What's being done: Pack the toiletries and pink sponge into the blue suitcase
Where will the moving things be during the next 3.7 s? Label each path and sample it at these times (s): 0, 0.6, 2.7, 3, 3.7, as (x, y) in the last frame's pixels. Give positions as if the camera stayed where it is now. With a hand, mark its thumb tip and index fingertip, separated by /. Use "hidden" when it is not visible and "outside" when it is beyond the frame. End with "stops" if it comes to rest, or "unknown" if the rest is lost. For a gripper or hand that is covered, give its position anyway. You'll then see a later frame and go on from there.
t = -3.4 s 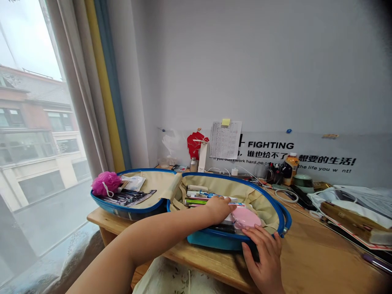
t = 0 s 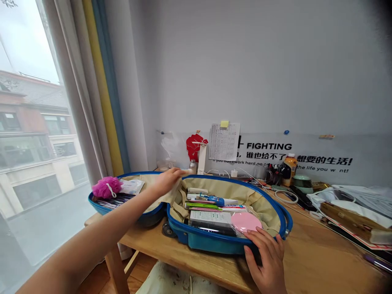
pack of cotton swabs: (183, 171) (239, 205) (235, 204) stops
magenta mesh bath pouf: (107, 188) (107, 188) (164, 162) (215, 175) (255, 201)
left hand: (177, 177)/(185, 173) (236, 205)/(241, 204) (161, 164)/(158, 161) (210, 176)/(208, 171) (252, 201)/(247, 189)

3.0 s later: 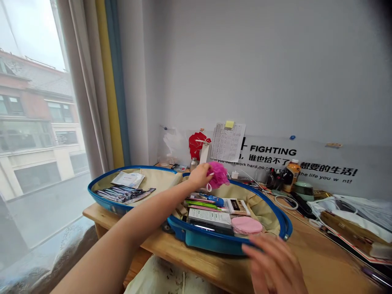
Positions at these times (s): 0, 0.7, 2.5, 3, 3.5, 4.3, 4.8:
magenta mesh bath pouf: (217, 175) (257, 204) (259, 209) stops
white plastic packet: (128, 180) (128, 180) (127, 177) (126, 177) (141, 158) (228, 205) (227, 207)
left hand: (211, 175)/(210, 170) (253, 204)/(249, 191) (140, 182)/(137, 177) (141, 181)/(138, 177) (150, 161)/(145, 159) (225, 217)/(230, 208) (181, 183)/(184, 177)
right hand: (249, 266)/(244, 251) (259, 242)/(251, 231) stops

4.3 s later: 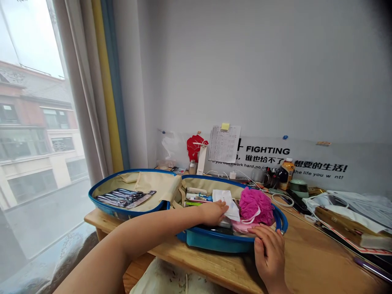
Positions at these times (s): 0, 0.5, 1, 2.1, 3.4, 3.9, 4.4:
multipack of dark toothbrushes: (124, 198) (124, 198) (120, 197) (196, 203) stops
left hand: (224, 217)/(229, 207) (180, 185)/(183, 180) (149, 193)/(146, 190) (196, 218)/(197, 219) (199, 214)/(200, 223) (199, 215)/(200, 222) (191, 217)/(196, 210)

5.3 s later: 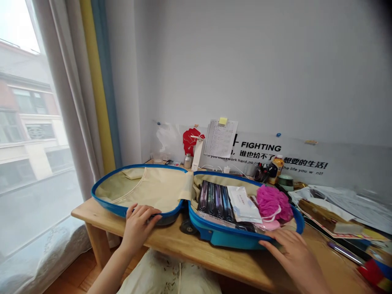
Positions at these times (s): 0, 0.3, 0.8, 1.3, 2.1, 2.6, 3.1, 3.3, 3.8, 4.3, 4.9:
blue suitcase: (193, 207) (217, 212) (224, 213) stops
multipack of dark toothbrushes: (215, 202) (215, 202) (244, 204) (249, 204) (248, 202) (263, 189) (186, 174) (161, 183) (168, 199) (165, 199) (164, 197)
left hand: (159, 213)/(159, 214) (191, 221)/(191, 223) (178, 225)/(182, 217) (167, 224)/(170, 214) (168, 222)/(172, 216) (170, 224)/(173, 211) (151, 214)/(153, 200) (151, 214)/(144, 199) (151, 214)/(152, 199) stops
right hand: (263, 242)/(264, 236) (302, 247)/(300, 243) (244, 223)/(243, 208) (264, 234)/(243, 208) (264, 215)/(244, 201) (280, 184)/(274, 179) (203, 166)/(197, 164) (174, 182)/(170, 184) (178, 215)/(181, 214) (181, 216)/(173, 206) (207, 197)/(200, 187)

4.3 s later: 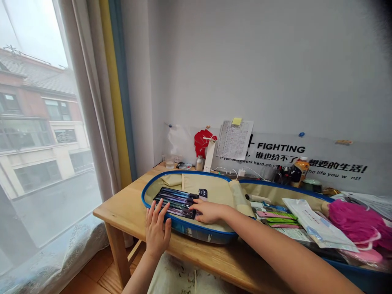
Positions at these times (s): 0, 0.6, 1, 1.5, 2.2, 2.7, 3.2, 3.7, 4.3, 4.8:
magenta mesh bath pouf: (360, 225) (360, 225) (360, 225) (360, 225) (360, 225) (360, 225) (360, 225) (258, 197) (194, 178) (156, 188)
white plastic packet: (318, 224) (318, 224) (305, 214) (299, 208) (171, 175) (167, 178) (177, 179) stops
right hand: (197, 221)/(188, 210) (226, 202)/(217, 191) (294, 217)/(300, 209) (299, 210)/(300, 203) (186, 187)/(179, 179) (173, 190)/(171, 183) (251, 181)/(248, 178) unknown

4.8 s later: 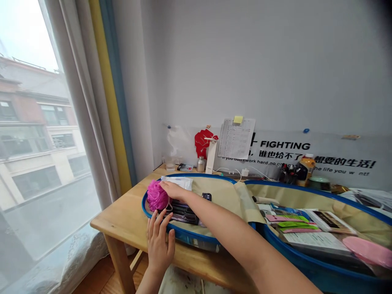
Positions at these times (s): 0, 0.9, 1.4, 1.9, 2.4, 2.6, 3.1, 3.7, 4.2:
slim pink and green packaged razor: (287, 218) (287, 218) (287, 221) (287, 223) (287, 222) (285, 217) (243, 190) (200, 196) (207, 197)
right hand: (154, 185)/(155, 183) (282, 198)/(289, 201) (279, 217)/(282, 216) (282, 219)/(286, 221) (283, 220)/(288, 223) (284, 216)/(292, 220) (245, 193)/(250, 194) (200, 196)/(201, 193) (214, 183)/(213, 179)

